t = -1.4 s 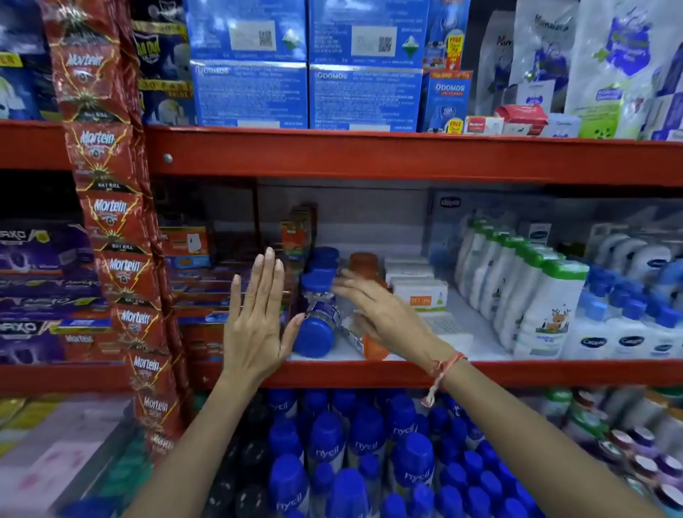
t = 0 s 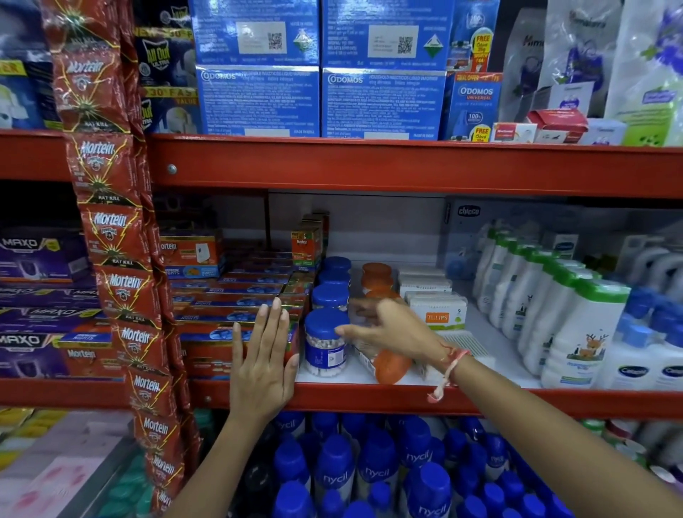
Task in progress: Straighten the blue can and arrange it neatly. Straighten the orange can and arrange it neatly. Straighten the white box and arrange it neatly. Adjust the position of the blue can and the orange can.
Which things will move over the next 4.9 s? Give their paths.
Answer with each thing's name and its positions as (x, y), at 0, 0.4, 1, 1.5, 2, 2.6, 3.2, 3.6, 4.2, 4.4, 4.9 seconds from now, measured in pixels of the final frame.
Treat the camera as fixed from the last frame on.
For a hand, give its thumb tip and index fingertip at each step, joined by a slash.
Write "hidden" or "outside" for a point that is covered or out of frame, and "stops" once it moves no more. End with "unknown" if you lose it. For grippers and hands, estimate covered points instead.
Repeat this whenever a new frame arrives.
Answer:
orange-lidded cotton bud can: (383, 360) (381, 356) (387, 350) stops
white cotton swab box: (461, 355) (461, 355) (461, 355) (461, 355) (459, 359) (462, 349) (459, 357) (458, 358) (445, 361) stops
left hand: (293, 347)/(281, 305) (315, 358)/(301, 316) (315, 358)/(300, 317) (315, 358)/(303, 317) (314, 359)/(303, 318) (314, 360)/(304, 318) (313, 360)/(299, 317) (305, 354)/(287, 314) stops
right hand: (337, 329)/(347, 299) (406, 366)/(369, 341) (385, 336)/(382, 326) (394, 322)/(399, 329) (452, 361)/(439, 330) (448, 373)/(443, 316) (452, 386)/(458, 336) (437, 375)/(454, 326) (312, 330)/(339, 316) (333, 335)/(331, 312) (328, 336)/(329, 324)

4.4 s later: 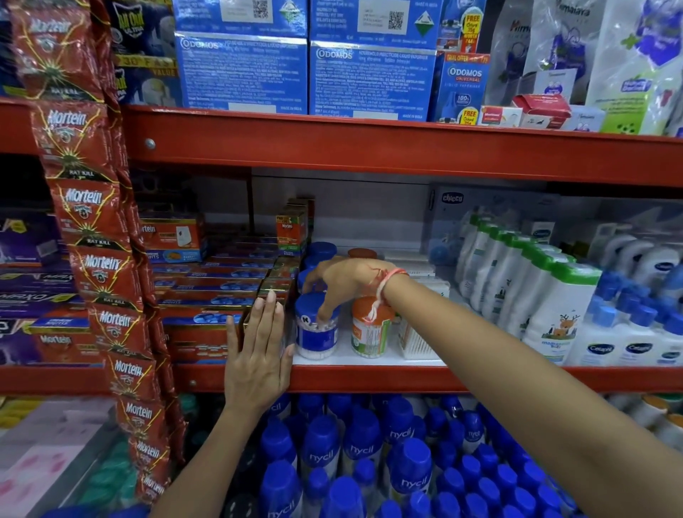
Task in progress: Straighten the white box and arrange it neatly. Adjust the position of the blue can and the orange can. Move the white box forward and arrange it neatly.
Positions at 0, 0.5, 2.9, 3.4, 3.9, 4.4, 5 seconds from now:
white cotton swab box: (423, 336) (423, 336) (423, 336) (423, 336) (423, 336) (496, 343) (519, 323)
left hand: (289, 339)/(274, 299) (289, 338)/(274, 299) (287, 339)/(275, 300) (288, 339)/(275, 300) (295, 335)/(272, 294) (412, 302)/(399, 322) (436, 333)/(411, 315)

